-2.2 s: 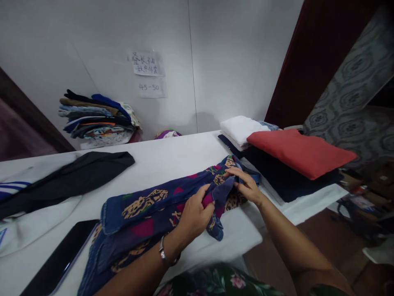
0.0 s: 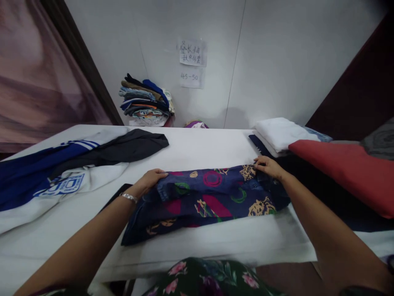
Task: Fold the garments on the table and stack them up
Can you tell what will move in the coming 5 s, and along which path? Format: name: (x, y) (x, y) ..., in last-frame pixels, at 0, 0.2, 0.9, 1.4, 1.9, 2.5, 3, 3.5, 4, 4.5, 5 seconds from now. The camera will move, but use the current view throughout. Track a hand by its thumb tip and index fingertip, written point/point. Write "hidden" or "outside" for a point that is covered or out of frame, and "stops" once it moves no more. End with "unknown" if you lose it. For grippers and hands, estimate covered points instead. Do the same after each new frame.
navy patterned shirt with denim collar: (206, 198) (201, 197) (201, 196) (202, 194) (205, 191) (205, 190) (205, 189) (203, 193) (205, 195) (209, 197) (209, 200)
left hand: (171, 173)/(166, 175) (170, 173)/(165, 172) (164, 176)/(167, 168) (172, 172)/(171, 168) (240, 181)/(240, 167) (237, 185)/(245, 182) (259, 180)/(259, 170) (246, 188)/(244, 178) (224, 193)/(221, 178) (184, 195)/(179, 182) (179, 198)/(174, 185)
right hand: (254, 166)/(254, 168) (257, 165)/(253, 164) (256, 167)/(259, 167) (259, 164)/(258, 162) (257, 178)/(257, 168) (278, 165)/(272, 169) (275, 167)/(269, 168) (257, 176)/(254, 171) (248, 176)/(246, 170) (238, 186)/(236, 177) (219, 184)/(215, 175)

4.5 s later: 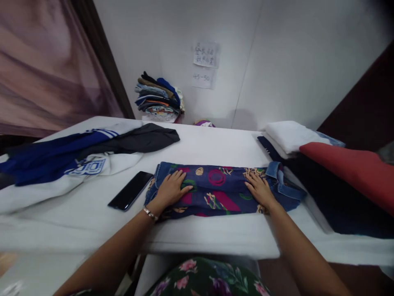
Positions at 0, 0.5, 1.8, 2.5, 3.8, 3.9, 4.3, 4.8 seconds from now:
left hand: (194, 186)/(190, 174) (190, 188)/(185, 176) (187, 192)/(189, 182) (187, 191)/(191, 186) (187, 193)/(190, 188) (186, 193)/(189, 189) (187, 192)/(191, 183) (189, 192)/(191, 182)
right hand: (246, 183)/(244, 175) (228, 178)/(225, 170) (269, 189)/(270, 180) (284, 181)/(286, 179) (269, 174)/(273, 169) (266, 177)/(272, 172) (254, 179)/(258, 170) (216, 189)/(218, 174)

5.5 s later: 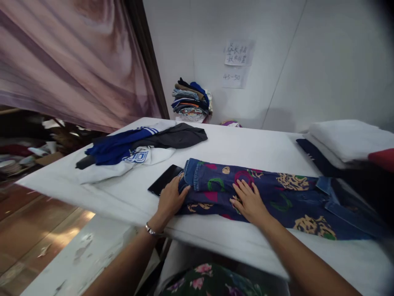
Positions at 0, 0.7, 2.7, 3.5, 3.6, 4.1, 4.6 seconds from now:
navy patterned shirt with denim collar: (249, 194) (250, 195) (229, 185) (267, 188) (270, 191) (273, 191) (273, 193)
left hand: (188, 185)/(183, 175) (186, 173)/(191, 181) (184, 156)/(181, 149) (278, 173)/(281, 161) (284, 181)/(286, 167) (279, 178)/(281, 171) (257, 178)/(251, 166)
right hand: (231, 199)/(232, 184) (228, 205)/(226, 189) (216, 183)/(221, 170) (294, 168)/(278, 162) (299, 173)/(284, 167) (295, 179)/(281, 177) (304, 190)/(304, 178)

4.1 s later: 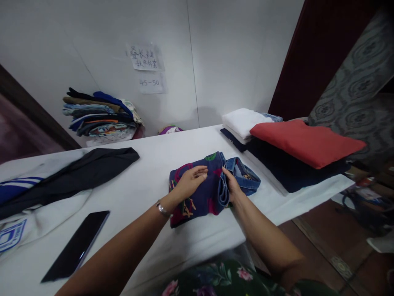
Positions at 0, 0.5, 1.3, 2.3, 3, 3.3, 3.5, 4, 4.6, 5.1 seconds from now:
left hand: (207, 175)/(208, 167) (195, 181)/(189, 172) (187, 167)/(186, 170) (188, 163)/(185, 172) (186, 164)/(187, 164) (192, 162)/(189, 170) (198, 162)/(194, 169) stops
right hand: (220, 168)/(212, 171) (227, 174)/(226, 164) (233, 173)/(230, 159) (236, 169)/(235, 158) (195, 216)/(194, 217) (198, 215)/(195, 215) (200, 215)/(197, 210) (208, 202)/(203, 203) (231, 173)/(234, 163) (230, 167)/(231, 156)

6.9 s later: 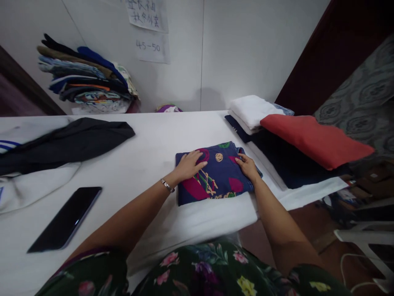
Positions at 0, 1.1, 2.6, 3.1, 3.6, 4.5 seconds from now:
navy patterned shirt with denim collar: (214, 173) (216, 173) (189, 177) (189, 177) (192, 176) (190, 180)
left hand: (205, 160)/(203, 153) (181, 198)/(194, 182) (164, 168)/(158, 158) (164, 167)/(155, 158) (165, 168)/(156, 157) (174, 199)/(176, 176)
right hand: (235, 158)/(235, 154) (235, 159)/(236, 155) (216, 162)/(219, 153) (217, 157)/(221, 148) (218, 151)/(219, 146) (224, 195)/(213, 183)

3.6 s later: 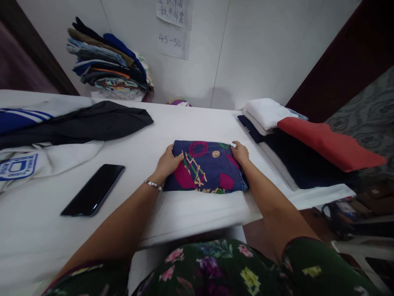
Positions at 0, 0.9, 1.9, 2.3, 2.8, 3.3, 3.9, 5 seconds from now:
left hand: (183, 155)/(174, 145) (192, 185)/(195, 164) (169, 182)/(189, 171) (169, 187)/(189, 173) (181, 140)/(181, 143) (181, 144)/(179, 144) (201, 160)/(197, 150) unknown
right hand: (232, 147)/(232, 142) (238, 187)/(230, 174) (219, 176)/(217, 161) (210, 165)/(213, 154) (210, 165)/(213, 154) (210, 165)/(212, 154) (212, 152)/(216, 143) (247, 176)/(251, 166)

